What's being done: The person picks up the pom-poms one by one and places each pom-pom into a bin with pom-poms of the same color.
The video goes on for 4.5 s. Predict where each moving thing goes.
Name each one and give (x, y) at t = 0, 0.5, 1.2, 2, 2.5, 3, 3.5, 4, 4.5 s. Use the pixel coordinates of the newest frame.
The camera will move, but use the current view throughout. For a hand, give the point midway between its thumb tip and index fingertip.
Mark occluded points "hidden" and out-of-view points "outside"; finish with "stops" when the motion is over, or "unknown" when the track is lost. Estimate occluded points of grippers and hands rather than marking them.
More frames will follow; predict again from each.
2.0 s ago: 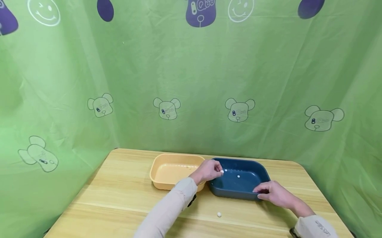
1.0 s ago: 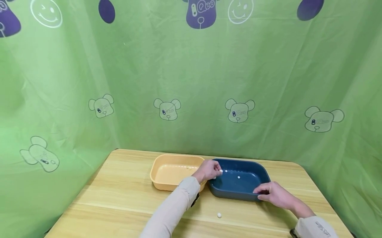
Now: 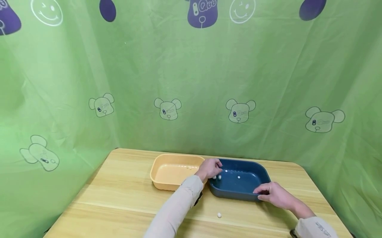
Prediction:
left hand: (230, 168) (228, 171) (230, 192) (230, 211) (228, 213) stops

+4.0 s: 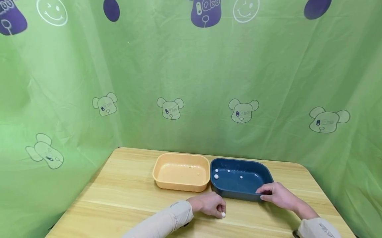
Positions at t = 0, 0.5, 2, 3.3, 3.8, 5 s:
white pom-pom: (223, 214) (223, 214) (229, 196) (228, 182) (227, 179) (226, 173)
left hand: (231, 215) (232, 215) (238, 196) (237, 183) (236, 181) (235, 174)

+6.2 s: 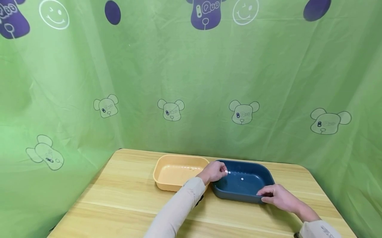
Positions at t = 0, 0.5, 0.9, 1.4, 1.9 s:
white pom-pom: (226, 172) (225, 170) (219, 185) hidden hidden
left hand: (235, 173) (235, 170) (234, 169) (229, 175) (218, 184)

